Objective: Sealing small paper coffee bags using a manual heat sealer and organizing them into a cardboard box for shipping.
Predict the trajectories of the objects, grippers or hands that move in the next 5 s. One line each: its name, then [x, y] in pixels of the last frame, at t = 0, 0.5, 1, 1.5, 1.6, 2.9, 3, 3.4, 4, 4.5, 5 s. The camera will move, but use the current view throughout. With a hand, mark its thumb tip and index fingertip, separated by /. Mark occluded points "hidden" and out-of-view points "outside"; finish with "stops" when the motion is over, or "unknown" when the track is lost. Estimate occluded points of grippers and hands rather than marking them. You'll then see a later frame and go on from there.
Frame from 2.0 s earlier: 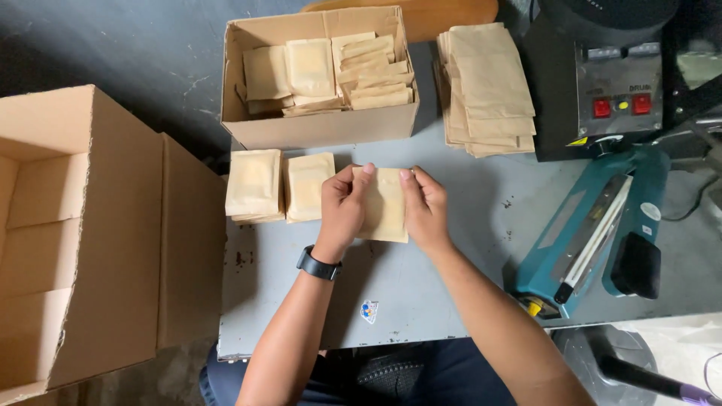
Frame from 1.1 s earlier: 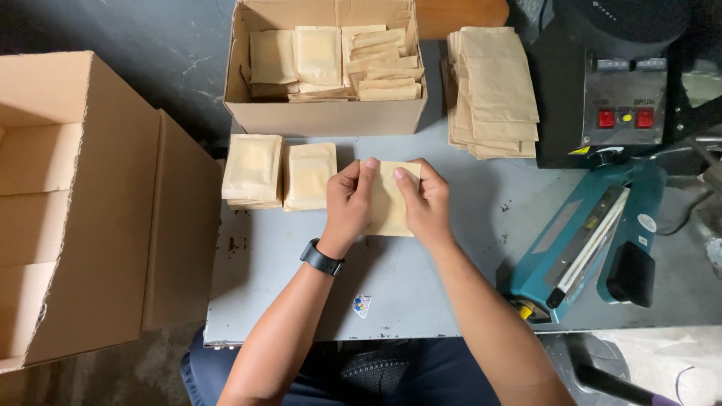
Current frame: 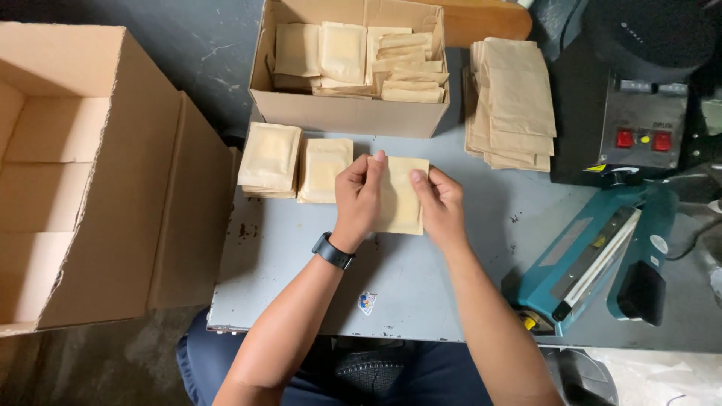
small kraft coffee pouch: [398, 195] [402, 169] [357, 162] [332, 168] [331, 167] [323, 164] stops
left hand: [374, 156]/[381, 179] [256, 127]/[279, 135] [245, 127]/[267, 133] [270, 151]/[257, 129] [272, 158]/[262, 142] [310, 166]/[348, 152] [300, 165]/[351, 158] [326, 168]/[388, 160] [276, 145]/[312, 130] [282, 146]/[318, 132] [312, 135]/[324, 134]
right hand: [417, 173]/[413, 190] [419, 173]/[414, 164] [370, 170]/[374, 150] [343, 175]/[346, 156] [343, 175]/[349, 154] [354, 181]/[351, 189] [347, 207]/[355, 211] [334, 212]/[335, 206] [338, 106]/[344, 91] [335, 103]/[327, 85] [388, 67]/[391, 69]

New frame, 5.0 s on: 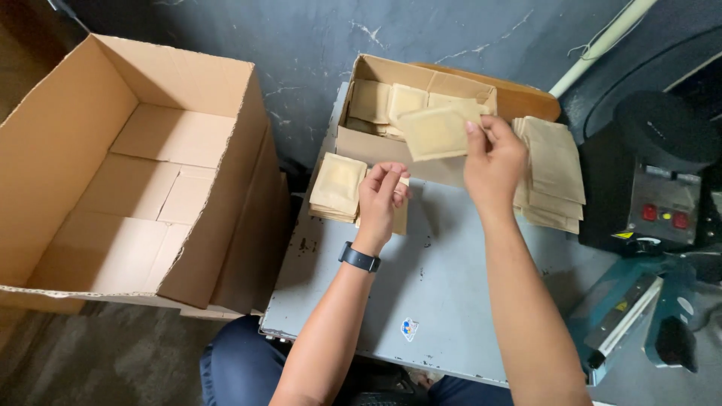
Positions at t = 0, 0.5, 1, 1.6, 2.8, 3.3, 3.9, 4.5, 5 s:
small kraft coffee pouch: [438, 132] [483, 262] [486, 278] [591, 285] [600, 297] stops
left hand: [396, 168]/[403, 168] [464, 228]/[471, 234] [489, 251]/[485, 245] [596, 275]/[582, 254] [605, 294]/[594, 267] [602, 293]/[592, 267] [604, 288]/[591, 263] [606, 284]/[588, 265] [605, 284]/[586, 267]
right hand: [472, 124]/[473, 126] [515, 266]/[510, 264] [519, 368]/[510, 362] outside [658, 308]/[688, 297] [648, 313]/[683, 300] [640, 321]/[679, 298] [625, 316]/[680, 299] [627, 321]/[681, 300]

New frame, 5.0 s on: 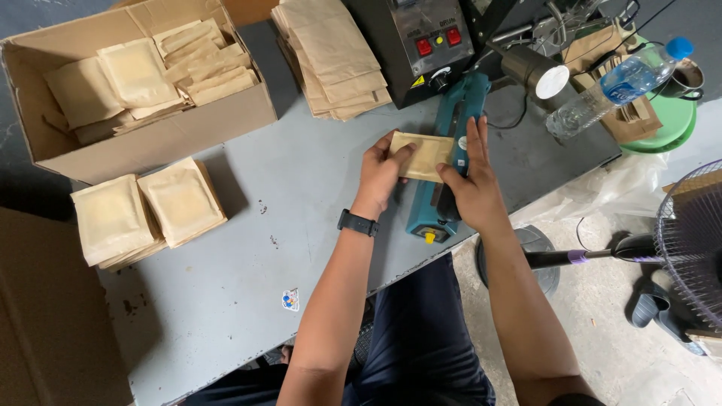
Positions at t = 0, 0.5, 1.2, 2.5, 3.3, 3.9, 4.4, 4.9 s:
small kraft coffee pouch: [422, 157] [422, 156] [408, 141] [423, 153] stops
left hand: [416, 144]/[402, 133] [416, 144]/[402, 134] [400, 148]/[398, 136] [417, 152]/[409, 126] [413, 147]/[399, 113] stops
right hand: [443, 168]/[473, 120] [442, 165]/[472, 120] [460, 120]/[479, 94] [445, 156]/[472, 114] [447, 161]/[471, 117] stops

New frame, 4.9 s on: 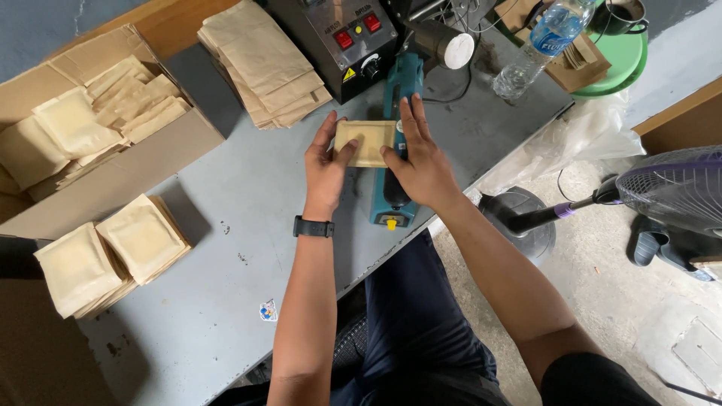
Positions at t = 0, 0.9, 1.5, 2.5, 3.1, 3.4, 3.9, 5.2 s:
small kraft coffee pouch: [365, 143] [313, 128] [208, 204] [231, 184] [228, 188] stops
left hand: [354, 142]/[334, 112] [303, 150]/[291, 137] [207, 202]/[190, 194] [138, 228]/[113, 232] [169, 234]/[130, 238] [162, 233]/[135, 237] [157, 233]/[134, 238] [170, 243]/[133, 221]
right hand: [387, 149]/[403, 99] [392, 164]/[398, 123] [199, 161]/[206, 179] [220, 140]/[247, 154] [222, 144]/[237, 168] [227, 145]/[240, 168] [229, 148]/[235, 169] [232, 149]/[237, 169]

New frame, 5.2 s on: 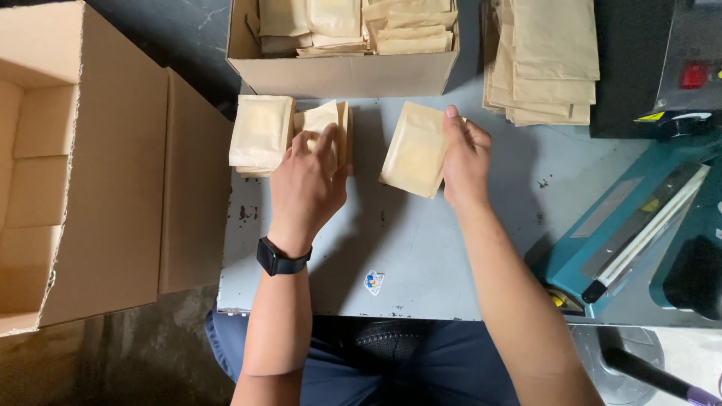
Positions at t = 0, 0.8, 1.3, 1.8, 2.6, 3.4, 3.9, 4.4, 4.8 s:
small kraft coffee pouch: [319, 127] [319, 127] [319, 127] [319, 127] [319, 127] [319, 127] [342, 131] [349, 131] [354, 126]
small kraft coffee pouch: [417, 150] [418, 150] [420, 149] [424, 148] [421, 149] [423, 163] [416, 160] stops
stack of small kraft coffee pouches: [328, 138] [328, 138] [328, 138] [328, 138] [328, 138] [328, 138] [347, 139] [358, 136] [365, 126]
left hand: [347, 170]/[333, 128] [345, 178]/[334, 132] [346, 185]/[334, 132] [334, 172]/[331, 134] [335, 169]/[333, 135] [356, 179]/[328, 136] [378, 184]/[348, 135] [377, 185]/[353, 126] [380, 165]/[353, 117]
right hand: [452, 114]/[437, 134] [449, 113]/[435, 137] [450, 111]/[438, 140] [451, 113]/[438, 138] [448, 117]/[438, 142] [429, 129]/[446, 114] [339, 127]/[361, 115] [352, 137]/[376, 109] [392, 115]/[383, 105]

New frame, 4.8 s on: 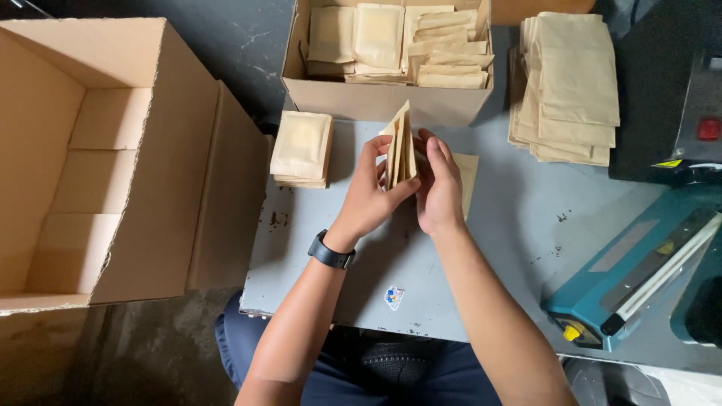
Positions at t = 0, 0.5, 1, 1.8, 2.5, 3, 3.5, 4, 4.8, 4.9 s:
small kraft coffee pouch: [391, 147] [379, 157] [377, 155] [379, 154] [378, 153] [377, 154] [378, 153] [373, 151] [383, 161] [396, 191]
stack of small kraft coffee pouches: [399, 148] [395, 154] [392, 155] [394, 155] [392, 154] [393, 154] [393, 155] [392, 155] [426, 141] [429, 136]
left hand: [420, 183]/[396, 138] [394, 161]/[384, 142] [392, 165]/[383, 141] [385, 154]/[384, 138] [400, 156]/[385, 139] [400, 157]/[385, 140] [399, 153]/[386, 140] [385, 158]/[377, 139] [372, 174]/[382, 149] [378, 200]/[393, 177]
right hand: [432, 140]/[422, 130] [407, 153]/[417, 133] [403, 154]/[411, 138] [399, 156]/[411, 139] [399, 158]/[409, 139] [399, 157]/[409, 139] [397, 157]/[409, 139] [398, 154]/[408, 139] [435, 160]/[447, 126] [441, 160]/[452, 121]

